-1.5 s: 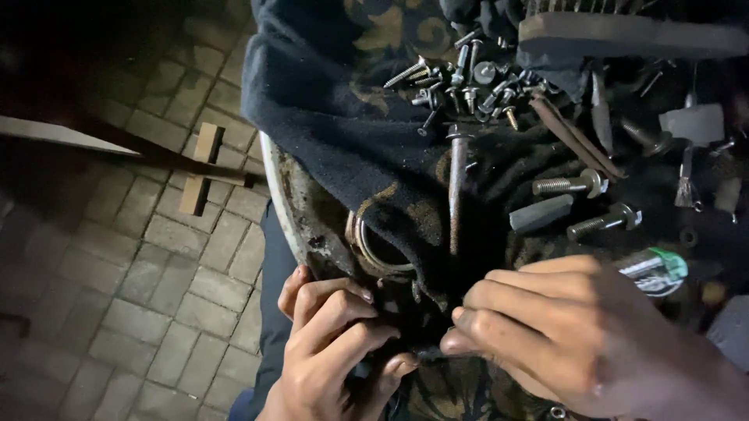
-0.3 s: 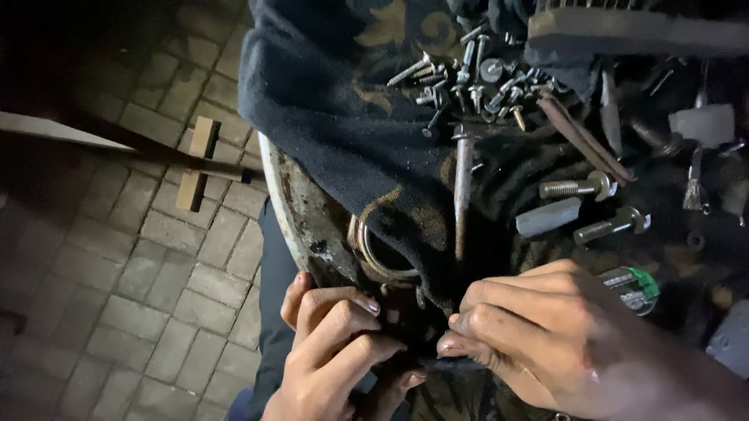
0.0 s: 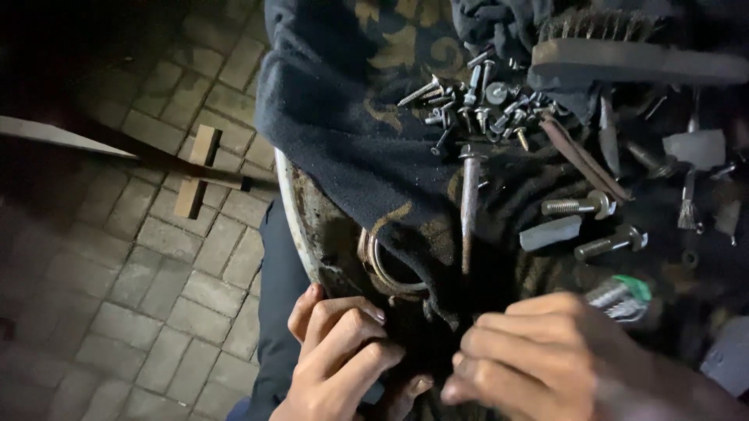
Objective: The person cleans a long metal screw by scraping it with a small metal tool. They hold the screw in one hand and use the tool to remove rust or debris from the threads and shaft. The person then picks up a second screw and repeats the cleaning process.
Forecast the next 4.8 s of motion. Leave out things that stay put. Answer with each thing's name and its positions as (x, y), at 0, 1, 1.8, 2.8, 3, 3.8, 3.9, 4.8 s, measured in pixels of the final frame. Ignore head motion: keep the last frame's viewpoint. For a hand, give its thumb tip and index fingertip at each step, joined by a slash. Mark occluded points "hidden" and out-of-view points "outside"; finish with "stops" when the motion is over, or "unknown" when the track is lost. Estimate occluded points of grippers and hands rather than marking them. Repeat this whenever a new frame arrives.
long dark metal bolt: (446, 373) (442, 369) (455, 358) stops
clear utility knife with green cap: (611, 301) (657, 316) (662, 288) (671, 305) (666, 305) (642, 293) (645, 296) (658, 299)
left hand: (426, 362)/(402, 369) (433, 363)/(416, 357) (428, 364)/(424, 349) (425, 361)/(418, 349) (428, 363)/(423, 352) (424, 365)/(416, 358) stops
right hand: (442, 387)/(472, 369) (448, 353)/(482, 346) (465, 339)/(503, 330) (464, 340)/(500, 332) (462, 340)/(502, 334) (457, 348)/(515, 350) (457, 344)/(505, 351) (464, 344)/(503, 347)

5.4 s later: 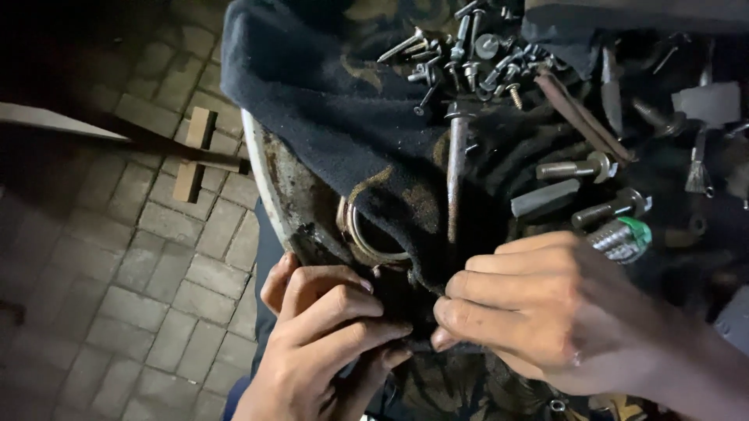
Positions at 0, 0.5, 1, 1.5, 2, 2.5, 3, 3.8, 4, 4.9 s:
long dark metal bolt: (428, 347) (424, 347) (441, 338) (438, 336) (439, 344) (454, 332) (452, 334) (434, 326) stops
clear utility knife with green cap: (612, 241) (608, 234) (655, 239) (668, 249) (686, 255) (706, 247) (685, 276) (676, 241) (674, 224) (674, 201)
left hand: (400, 348)/(408, 338) (405, 344)/(406, 334) (410, 328)/(402, 333) (411, 325)/(383, 343) (421, 324)/(387, 329) (409, 323)/(390, 329) (412, 323)/(357, 356) (390, 329)/(394, 308) (389, 328)/(397, 309) (408, 321)/(397, 309)
right hand: (430, 331)/(440, 327) (423, 330)/(441, 323) (447, 313)/(464, 294) (450, 328)/(462, 310) (453, 349)/(498, 347) (500, 304)/(485, 279) (500, 349)/(486, 339) (480, 315)/(467, 298) (461, 315)/(468, 294) (460, 313)/(475, 305)

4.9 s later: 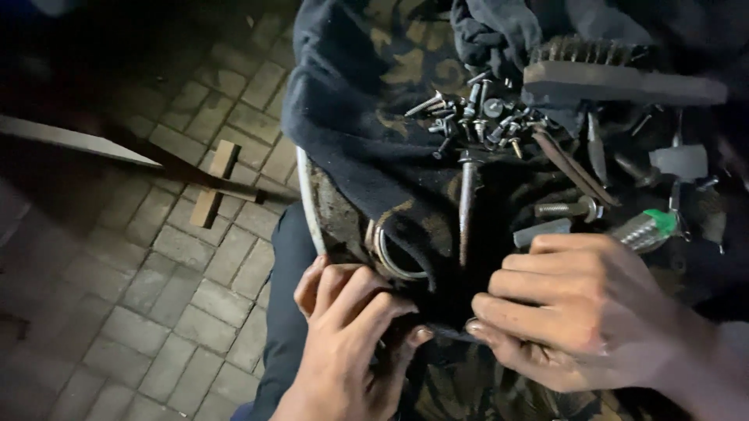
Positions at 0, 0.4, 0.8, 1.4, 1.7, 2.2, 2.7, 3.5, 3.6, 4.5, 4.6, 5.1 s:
long dark metal bolt: (451, 333) (457, 322) (456, 320) (452, 318) (460, 323) (455, 321) (452, 322) (460, 324) stops
clear utility knife with green cap: (637, 233) (675, 231) (645, 235) (647, 242) (683, 242) (652, 243) (637, 244) (644, 237) (646, 234) (629, 232) (633, 232) (653, 232)
left hand: (426, 323)/(414, 317) (424, 318)/(410, 317) (425, 318)/(411, 312) (429, 311)/(399, 320) (424, 317)/(401, 320) (425, 314)/(401, 316) (426, 315)/(397, 320) (426, 317)/(413, 309) (428, 316)/(417, 310) (422, 319)/(428, 306) stops
right hand: (469, 320)/(481, 316) (486, 308)/(501, 295) (470, 308)/(478, 293) (475, 328)/(481, 314) (489, 306)/(502, 293) (469, 303)/(482, 293) (465, 320)/(485, 321) (468, 300)/(475, 290) (472, 294)/(482, 285) (469, 301)/(480, 298) (469, 302)/(486, 305) (475, 308)/(482, 300)

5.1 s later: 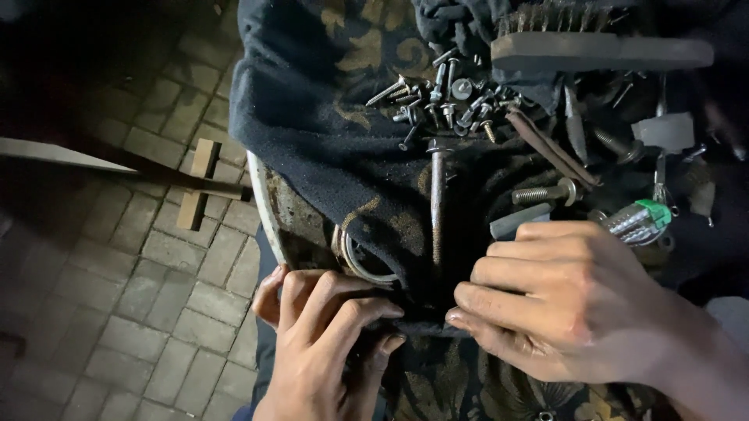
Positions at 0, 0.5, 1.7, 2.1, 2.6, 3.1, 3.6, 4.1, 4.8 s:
clear utility knife with green cap: (632, 222) (618, 217) (625, 221) (614, 221) (645, 208) (613, 215) (609, 212) (615, 213) (653, 207)
right hand: (448, 314)/(456, 303) (453, 319)/(485, 325) (437, 312)/(463, 302) (435, 312)/(449, 302) (456, 306)/(471, 291) (434, 309)/(456, 298) (438, 318)/(463, 309) (440, 314)/(462, 306) (465, 311)/(481, 305)

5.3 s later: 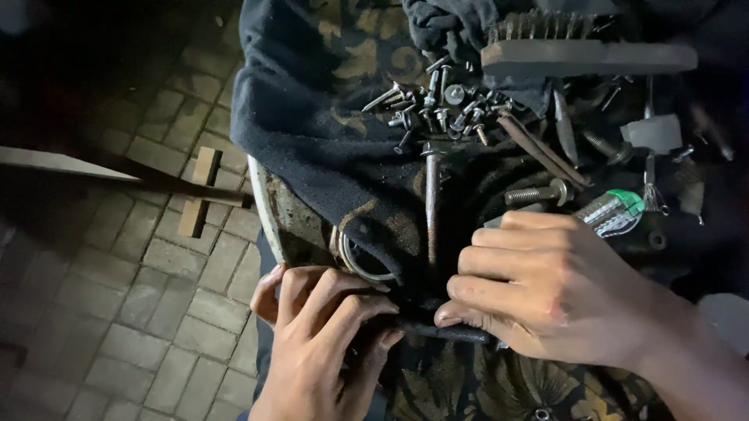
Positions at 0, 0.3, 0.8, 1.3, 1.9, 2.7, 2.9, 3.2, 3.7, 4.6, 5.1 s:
long dark metal bolt: (435, 331) (435, 334) (430, 334) (435, 332) (430, 284) (507, 163) (505, 155) (514, 150) (514, 149) (518, 159) (521, 157)
clear utility knife with green cap: (607, 214) (591, 208) (586, 216) (597, 214) (627, 205) outside (733, 180) (725, 182) (711, 176) (705, 174) (709, 140)
left hand: (398, 321)/(396, 313) (392, 325)/(398, 314) (394, 321)/(393, 310) (394, 327)/(395, 306) (426, 276)/(426, 250) (553, 117)/(536, 134) (548, 116)/(548, 131) (556, 117)/(526, 129) (556, 118)/(527, 127) (563, 129)/(539, 133) (578, 110)/(558, 127)
right hand: (436, 312)/(457, 299) (438, 323)/(458, 311) (422, 324)/(448, 322) (441, 321)/(471, 319) (494, 285)/(472, 254) (541, 176)/(560, 189) (526, 167)/(531, 161) (525, 176)/(534, 172) (524, 180)/(525, 172) (510, 212)/(512, 226) (549, 176)/(548, 176)

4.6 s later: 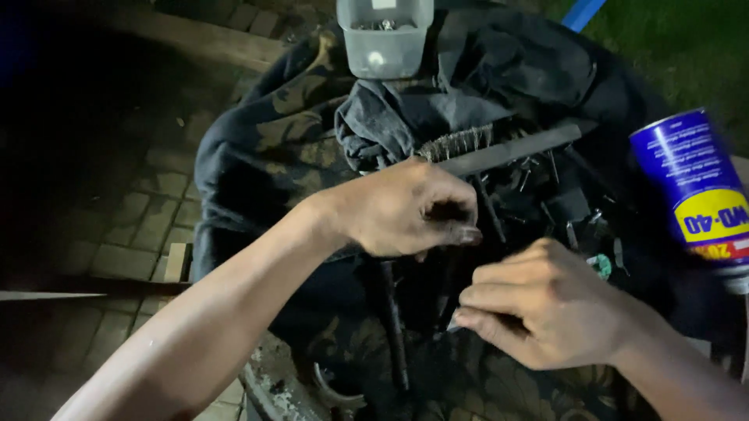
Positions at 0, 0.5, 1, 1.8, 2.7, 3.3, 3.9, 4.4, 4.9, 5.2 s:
long dark metal bolt: (449, 271) (449, 276) (446, 268) (464, 256) (456, 261) (456, 257) (455, 263) (460, 255) stops
clear utility knife with green cap: (597, 267) (596, 230) (634, 272) (627, 277) (645, 271) (633, 272) (635, 269) (655, 264) stops
left hand: (479, 244)/(462, 245) (483, 235)/(473, 246) (476, 227)/(465, 234) (486, 238)/(484, 232) (466, 237)/(459, 241) (467, 240)/(463, 231) (468, 244)/(461, 232) (471, 227)/(460, 226) (476, 233)/(478, 229) (477, 233)/(468, 226)
right hand: (455, 317)/(462, 324) (484, 270)/(485, 267) (477, 267)/(494, 270) (472, 298)/(470, 313) (480, 267)/(497, 265) (477, 266)/(498, 272) (482, 270)/(505, 281) (491, 256)/(507, 252) (492, 257)/(532, 270) (487, 259)/(507, 259)

